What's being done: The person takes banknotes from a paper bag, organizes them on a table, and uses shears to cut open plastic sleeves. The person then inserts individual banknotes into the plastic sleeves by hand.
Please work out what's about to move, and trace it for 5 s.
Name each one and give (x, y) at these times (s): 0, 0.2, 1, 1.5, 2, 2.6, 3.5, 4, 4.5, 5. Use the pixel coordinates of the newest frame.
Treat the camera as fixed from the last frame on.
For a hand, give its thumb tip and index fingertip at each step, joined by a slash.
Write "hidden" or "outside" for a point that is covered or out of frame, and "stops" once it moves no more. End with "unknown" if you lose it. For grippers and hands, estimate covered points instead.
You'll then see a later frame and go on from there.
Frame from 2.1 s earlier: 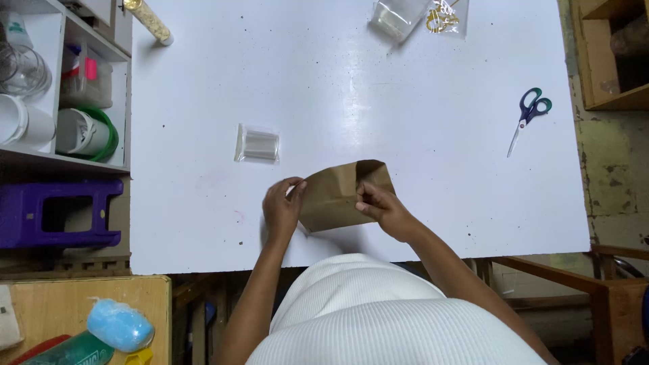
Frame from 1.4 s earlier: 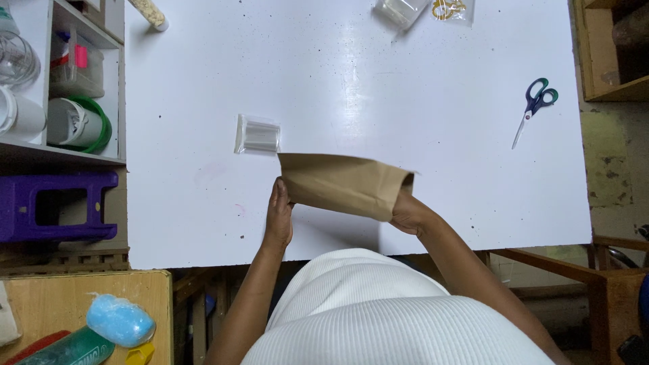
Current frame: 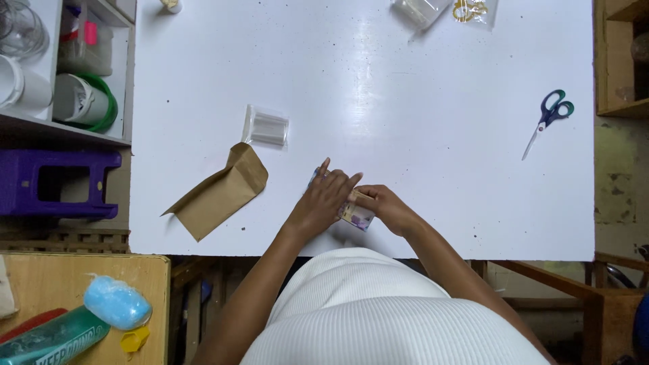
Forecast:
stack of purple banknotes: (350, 210) (345, 207) (297, 183) (310, 161) (305, 166) stops
small pack of clear plastic sleeves: (268, 128) (268, 128) (268, 128) (268, 128) (268, 128) (268, 128) (268, 128) (268, 128) (257, 121) (253, 125)
large pack of clear plastic sleeves: (420, 10) (420, 10) (420, 10) (420, 10) (420, 10) (420, 10) (420, 10) (420, 10) (420, 10) outside
yellow rubber band: hidden (361, 191) (461, 184) (399, 200) (362, 209) (348, 201) hidden hidden hidden hidden
left hand: (344, 206)/(360, 172) (343, 216)/(349, 180) (302, 201)/(287, 169) (332, 178)/(307, 153) (364, 207)/(363, 205) (346, 196)/(346, 197) (300, 234)/(389, 174) (281, 156)/(274, 115) (262, 142)/(264, 113) (239, 206)/(258, 179)
right hand: (348, 196)/(343, 201) (369, 176)/(348, 200) (477, 165)/(469, 184) (408, 181)/(403, 197) (367, 194)/(365, 207) (341, 211)/(342, 207) (317, 218)/(308, 208) (333, 200)/(328, 191) (378, 122)/(380, 104) (404, 27)/outside

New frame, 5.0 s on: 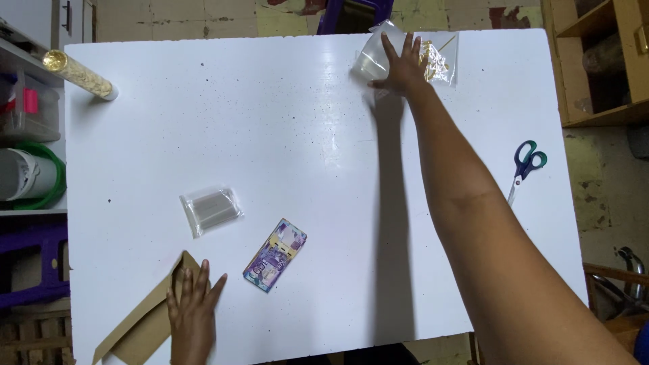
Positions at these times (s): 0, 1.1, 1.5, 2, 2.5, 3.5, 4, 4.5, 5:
blue and green scissors: (519, 176) (519, 176) (519, 176) (519, 176) (518, 176) (458, 219) (381, 289) (312, 300) (219, 317)
small pack of clear plastic sleeves: (213, 210) (222, 205) (308, 289) (325, 303) (354, 304) (336, 284) (329, 306) (264, 323) (174, 362)
large pack of clear plastic sleeves: (383, 57) (470, 213) (413, 202) stops
left hand: (204, 308)/(224, 274) (232, 221)/(208, 192) (325, 296)/(314, 258) (327, 296)/(332, 276) (345, 278)/(356, 272) (344, 266)/(339, 248) (341, 299)/(334, 252) (279, 317)/(276, 278) (190, 353)/(194, 317)
right hand: (368, 87)/(383, 33) (407, 236)/(423, 207) (323, 289)/(304, 269) (331, 297)/(323, 282) (532, 179)/(520, 154) (464, 243)/(462, 220) (396, 329)/(383, 281) (330, 338)/(312, 296) (232, 346)/(215, 314)

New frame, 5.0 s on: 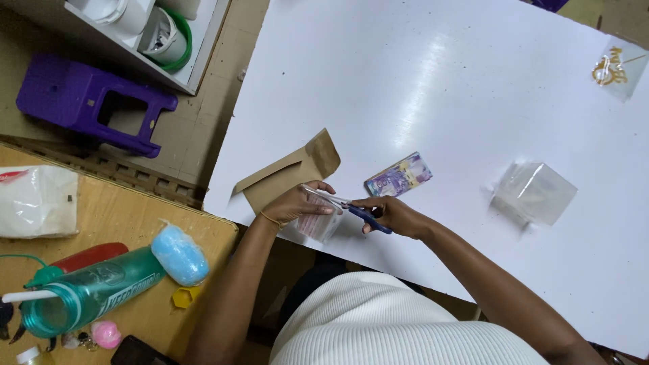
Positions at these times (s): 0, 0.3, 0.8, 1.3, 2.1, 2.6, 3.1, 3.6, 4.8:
stack of purple banknotes: (398, 177) (398, 177) (398, 177) (398, 177) (398, 177) (402, 174) (418, 195) (411, 187) (388, 162)
blue and green scissors: (348, 207) (322, 204) (313, 193) stops
small pack of clear plastic sleeves: (317, 219) (287, 219) (287, 222) (344, 208) (457, 199) (493, 187) (503, 187) stops
clear plastic wrapper: hidden hidden hidden hidden (347, 147) (344, 101) stops
left hand: (334, 218)/(336, 195) (306, 221)/(312, 198) (293, 218)/(296, 196) (350, 225)/(348, 197) (357, 159)/(350, 130) (402, 194)/(392, 161) (440, 207)/(408, 188) (439, 200)/(402, 178) (408, 187)/(408, 169)
right hand: (359, 231)/(347, 202) (330, 226)/(323, 201) (333, 206)/(321, 185) (359, 201)/(359, 186) (468, 201)/(467, 197) (506, 200)/(523, 201) (423, 207)/(416, 198) (421, 208)/(421, 204) (435, 210)/(436, 207)

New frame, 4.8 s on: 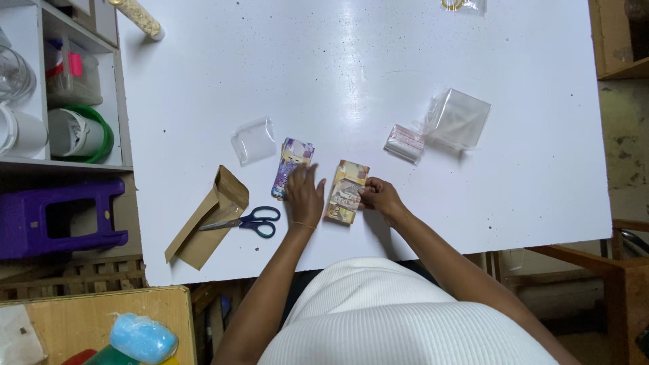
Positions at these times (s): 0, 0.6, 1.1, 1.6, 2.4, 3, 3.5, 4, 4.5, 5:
stack of purple banknotes: (292, 168) (264, 160) stops
stack of brown banknotes: (347, 192) (347, 190) (343, 196) (315, 175) (310, 177) stops
brown 1000 banknote: hidden hidden hidden (393, 185) (350, 182) (344, 177) (344, 177) (345, 197) (366, 162) (395, 190)
clear plastic sleeve: hidden hidden hidden hidden hidden (400, 159) (341, 176) (286, 188) (314, 192) (329, 193)
left hand: (323, 181)/(315, 165) (347, 187)/(347, 183) (341, 181)/(343, 177) (344, 172)/(330, 151) (351, 175)/(338, 151) (407, 176)/(398, 141) (339, 177)/(335, 172) (295, 194)/(285, 185) (311, 196)/(305, 185) (319, 194)/(329, 186)
right hand: (356, 191)/(357, 187) (357, 186)/(364, 171) (356, 198)/(360, 194) (386, 164)/(384, 167) (413, 155)/(423, 142) (416, 163)/(420, 163) (379, 162)/(377, 153) (353, 188)/(357, 165) (365, 161)/(372, 167) (386, 175)/(384, 180)

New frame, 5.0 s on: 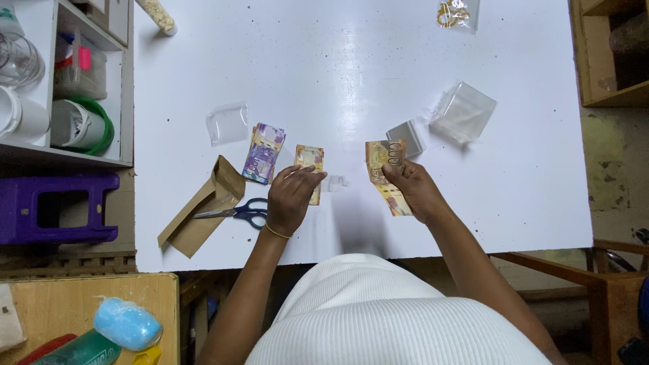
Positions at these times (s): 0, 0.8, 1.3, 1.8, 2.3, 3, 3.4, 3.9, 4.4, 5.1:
brown 1000 banknote: (389, 177) (369, 190) (366, 192) (364, 213) (356, 220) (352, 206) (350, 203) (350, 196) (349, 195) (342, 182)
clear plastic sleeve: (327, 180) (335, 175) (318, 159) (312, 155) (326, 166) (327, 162) (328, 163) (331, 163) (335, 167) (340, 174)
left hand: (317, 181)/(327, 173) (326, 192)/(337, 195) (332, 185)/(335, 181) (329, 176)/(327, 175) (343, 185)/(340, 174) (342, 184)/(336, 169) (346, 186)/(336, 169) (348, 192)/(338, 174) (354, 192)/(342, 177) (355, 190)/(345, 175)
right hand: (381, 165)/(379, 171) (361, 181)/(358, 186) (360, 180)/(360, 184) (354, 200)/(359, 205) (347, 193)/(342, 185) (350, 196)/(352, 199) (352, 197)/(354, 191) (354, 193)/(360, 197) (356, 190)/(363, 197) (361, 191)/(365, 191)

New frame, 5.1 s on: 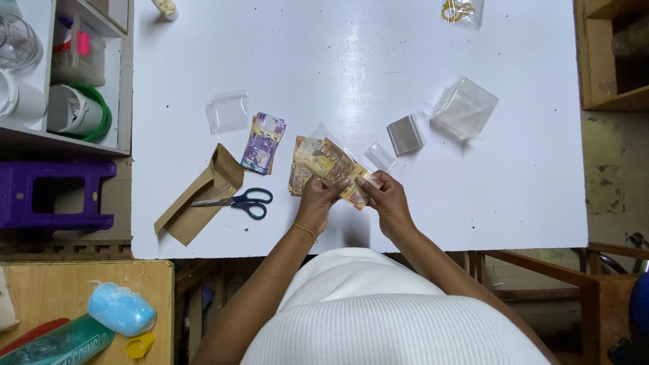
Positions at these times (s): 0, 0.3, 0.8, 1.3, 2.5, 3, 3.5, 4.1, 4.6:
brown 1000 banknote: (339, 171) (338, 170) (339, 167) (338, 169) (288, 52) stops
brown 1000 banknote: hidden hidden hidden hidden (308, 167) (348, 177) (356, 181) (356, 186) (370, 183)
clear plastic sleeve: (338, 163) (339, 165) (341, 166) (341, 169) (295, 52) stops
clear plastic sleeve: (380, 156) (380, 156) (380, 156) (380, 156) (363, 172) (362, 169) (356, 161) (360, 164) (346, 153)
left hand: (352, 180)/(343, 166) (351, 180)/(340, 165) (340, 175)/(336, 165) (355, 185)/(350, 175) (303, 176)/(295, 174) (347, 182)/(346, 178) (357, 179)/(353, 176) (347, 175)/(352, 174) (348, 169)/(346, 149)
right hand: (358, 181)/(362, 181) (355, 179)/(358, 181) (355, 181)/(357, 182) (351, 180)/(357, 176) (374, 177)/(381, 178) (364, 174)/(363, 172) (363, 177)/(364, 173) (358, 187)/(361, 182) (368, 184)/(369, 174)

